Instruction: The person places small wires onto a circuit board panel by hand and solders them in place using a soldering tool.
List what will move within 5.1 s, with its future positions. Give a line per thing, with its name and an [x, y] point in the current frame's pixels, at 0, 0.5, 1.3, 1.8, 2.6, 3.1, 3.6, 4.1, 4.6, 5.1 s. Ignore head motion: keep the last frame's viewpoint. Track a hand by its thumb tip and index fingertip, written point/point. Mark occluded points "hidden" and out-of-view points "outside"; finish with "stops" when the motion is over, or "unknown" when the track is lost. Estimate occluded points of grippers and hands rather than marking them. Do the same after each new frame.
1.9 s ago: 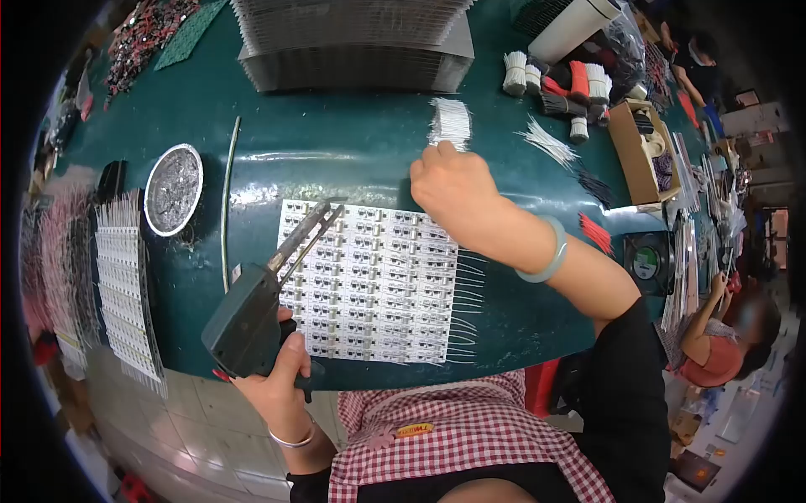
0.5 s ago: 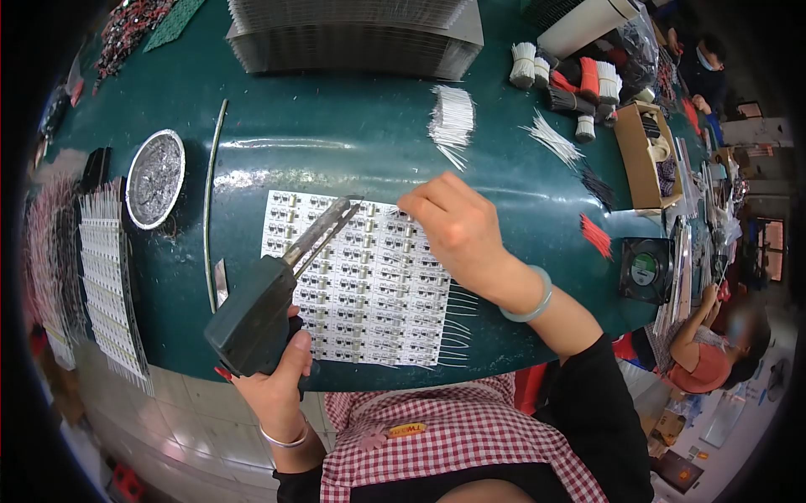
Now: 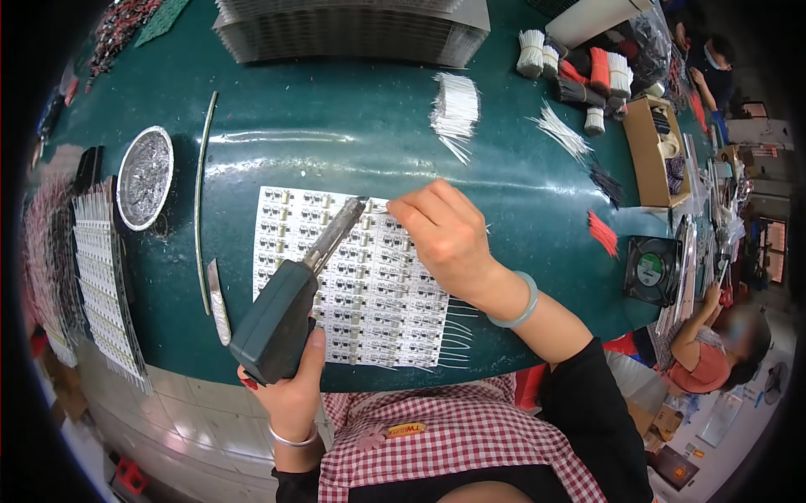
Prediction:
dark green soldering gun: [281, 312] [289, 311] [291, 311] [299, 308] [286, 321] [298, 317] [303, 318] [296, 321] [287, 326] [299, 325]
small bunch of white wires: [384, 207] [385, 208] [386, 208] [385, 208] [403, 216] [386, 215] [385, 216] [387, 215] [388, 226] [383, 224]
left hand: [308, 335]/[282, 306] [312, 333]/[288, 306] [316, 331]/[295, 307] [329, 332]/[308, 317] [319, 337]/[295, 321] [321, 336]/[302, 317] [334, 343]/[315, 332] [319, 338]/[303, 324] [313, 342]/[293, 322] [326, 344]/[304, 331]
right hand: [409, 223]/[399, 208] [409, 226]/[399, 207] [408, 223]/[401, 208] [411, 222]/[398, 207] [425, 232]/[417, 214] [411, 232]/[401, 215] [409, 229]/[401, 217] [411, 230]/[402, 215] [417, 245]/[406, 230] [409, 240]/[397, 227]

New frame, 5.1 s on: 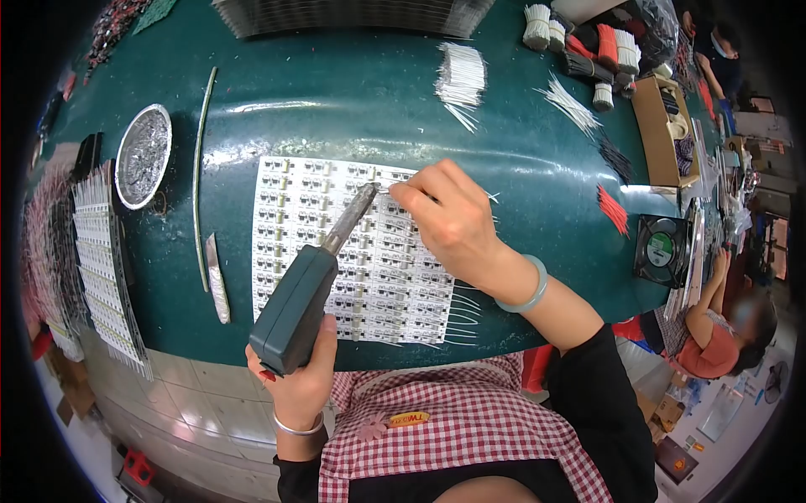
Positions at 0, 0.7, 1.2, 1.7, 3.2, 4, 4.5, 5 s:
dark green soldering gun: [298, 299] [295, 302] [298, 301] [291, 307] [303, 308] [249, 309] [266, 317] [296, 319]
small bunch of white wires: [387, 191] [387, 191] [388, 191] [388, 191] [386, 200] [410, 202] [381, 205] [386, 208]
left hand: [327, 319]/[304, 305] [318, 321]/[298, 302] [330, 323]/[313, 313] [323, 323]/[306, 314] [331, 327]/[317, 322] [294, 328]/[261, 301] [293, 333]/[270, 308] [324, 336]/[309, 326]

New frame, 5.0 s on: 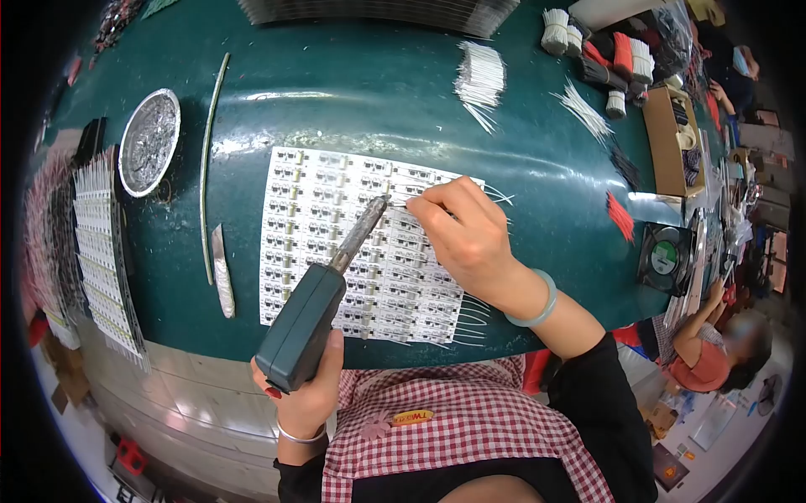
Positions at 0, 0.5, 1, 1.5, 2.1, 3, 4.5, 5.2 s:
dark green soldering gun: [306, 316] [316, 317] [270, 322] [256, 290] [275, 277] [270, 289] [272, 298] [266, 305]
small bunch of white wires: [403, 205] [403, 206] [415, 209] [362, 163] [363, 162] [361, 165] [355, 180] [354, 179]
left hand: [334, 334]/[319, 323] [337, 335]/[322, 322] [311, 339]/[278, 314] [284, 310]/[264, 287] [306, 297]/[288, 285] [295, 307]/[277, 291] [298, 316]/[279, 299] [298, 319]/[280, 306]
right hand: [432, 222]/[418, 207] [429, 223]/[419, 207] [442, 231]/[429, 208] [387, 173]/[377, 166] [391, 181]/[379, 167] [390, 183]/[375, 166] [382, 191]/[371, 180] [380, 193]/[369, 182]

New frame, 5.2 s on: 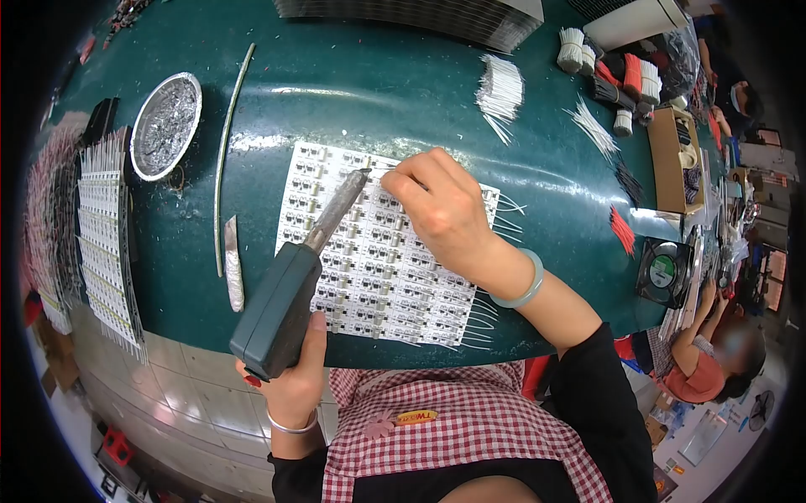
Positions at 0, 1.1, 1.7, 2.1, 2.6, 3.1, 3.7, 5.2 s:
dark green soldering gun: [281, 301] [292, 293] [276, 301] [285, 302] [295, 299] [250, 317] [145, 331] [329, 319]
white circuit board panel: [382, 244] [382, 244] [382, 244] [382, 244] [382, 244] [385, 247] [427, 264] [427, 267]
small bunch of white wires: [379, 180] [389, 181] [400, 190] [377, 191] [377, 189] hidden hidden hidden
left hand: [313, 316]/[295, 302] [320, 314]/[304, 303] [306, 317]/[285, 297] [314, 320]/[293, 305] [324, 319]/[307, 310] [293, 329]/[266, 308] [188, 326]/[161, 309] [359, 340]/[341, 328]
right hand: [403, 195]/[394, 183] [414, 196]/[405, 184] [422, 199]/[417, 188] [390, 192]/[391, 187] [401, 195]/[392, 189] [404, 219]/[391, 205] [449, 313]/[438, 297] [435, 211]/[441, 204]

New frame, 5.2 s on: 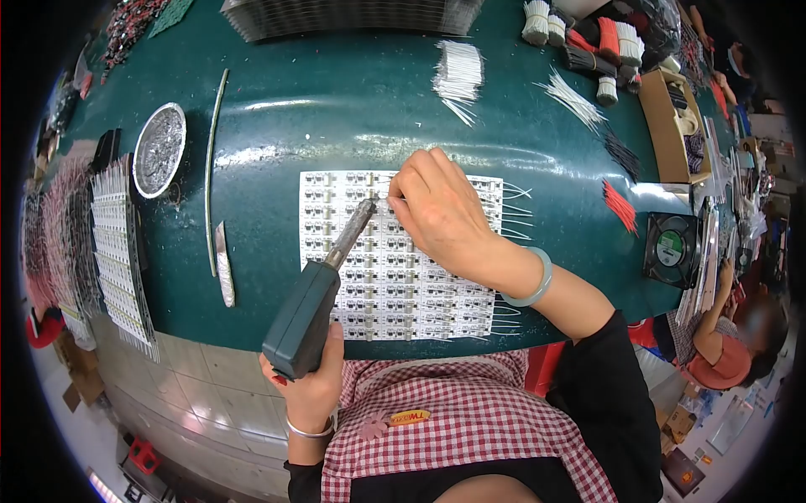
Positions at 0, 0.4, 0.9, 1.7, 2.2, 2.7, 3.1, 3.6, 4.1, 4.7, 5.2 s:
dark green soldering gun: [306, 311] [295, 314] [302, 304] [306, 302] [290, 309] [263, 305] [257, 304] [252, 326] [271, 328] [317, 319] [307, 330]
small bunch of white wires: hidden hidden hidden hidden hidden hidden [453, 105] [429, 144] [376, 221] [378, 216] [380, 214]
left hand: [335, 331]/[318, 320] [323, 329]/[306, 316] [327, 322]/[312, 310] [336, 322]/[323, 315] [318, 324]/[300, 308] [308, 322]/[275, 290] [302, 323]/[274, 291] [299, 343]/[265, 309] [307, 347]/[283, 313] [345, 338]/[331, 329] [338, 344]/[323, 333]
right hand: [398, 200]/[400, 192] [398, 199]/[399, 191] [401, 194]/[399, 183] [398, 188]/[401, 179] [411, 196]/[402, 182] [448, 139]/[444, 125] [468, 117]/[465, 106] [447, 146]/[449, 140] [407, 225]/[399, 215] [417, 227]/[399, 210] [418, 227]/[398, 209]

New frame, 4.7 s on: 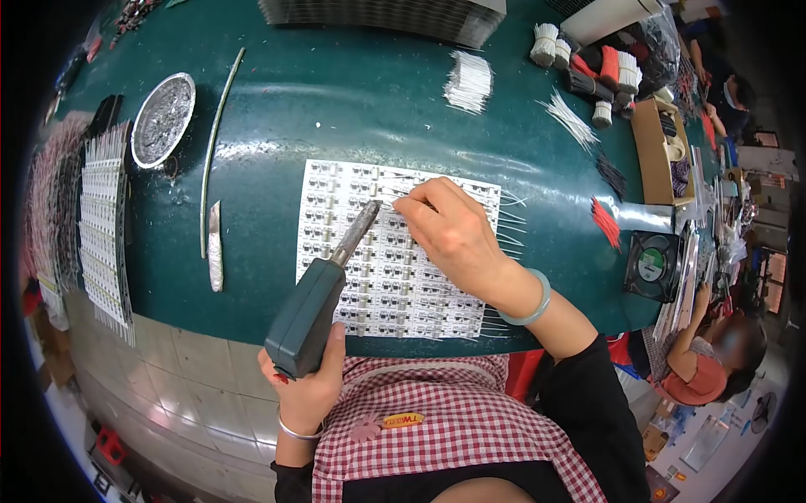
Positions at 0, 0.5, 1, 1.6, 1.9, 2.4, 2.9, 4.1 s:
dark green soldering gun: [310, 309] [298, 320] [291, 320] [306, 318] [310, 317] [297, 326] [299, 330] [295, 336]
small bunch of white wires: [390, 205] [391, 204] [412, 203] [387, 211] [387, 212] [386, 212] [385, 221] [400, 226]
left hand: [337, 330]/[323, 320] [330, 336]/[314, 324] [318, 336]/[301, 316] [328, 337]/[315, 324] [336, 337]/[321, 327] [327, 342]/[310, 333] [327, 346]/[313, 339] [317, 350]/[302, 331]
right hand: [418, 224]/[404, 205] [419, 224]/[403, 204] [442, 230]/[425, 208] [417, 227]/[401, 211] [419, 226]/[401, 210] [420, 228]/[403, 212] [416, 241]/[400, 224] [430, 250]/[415, 231]

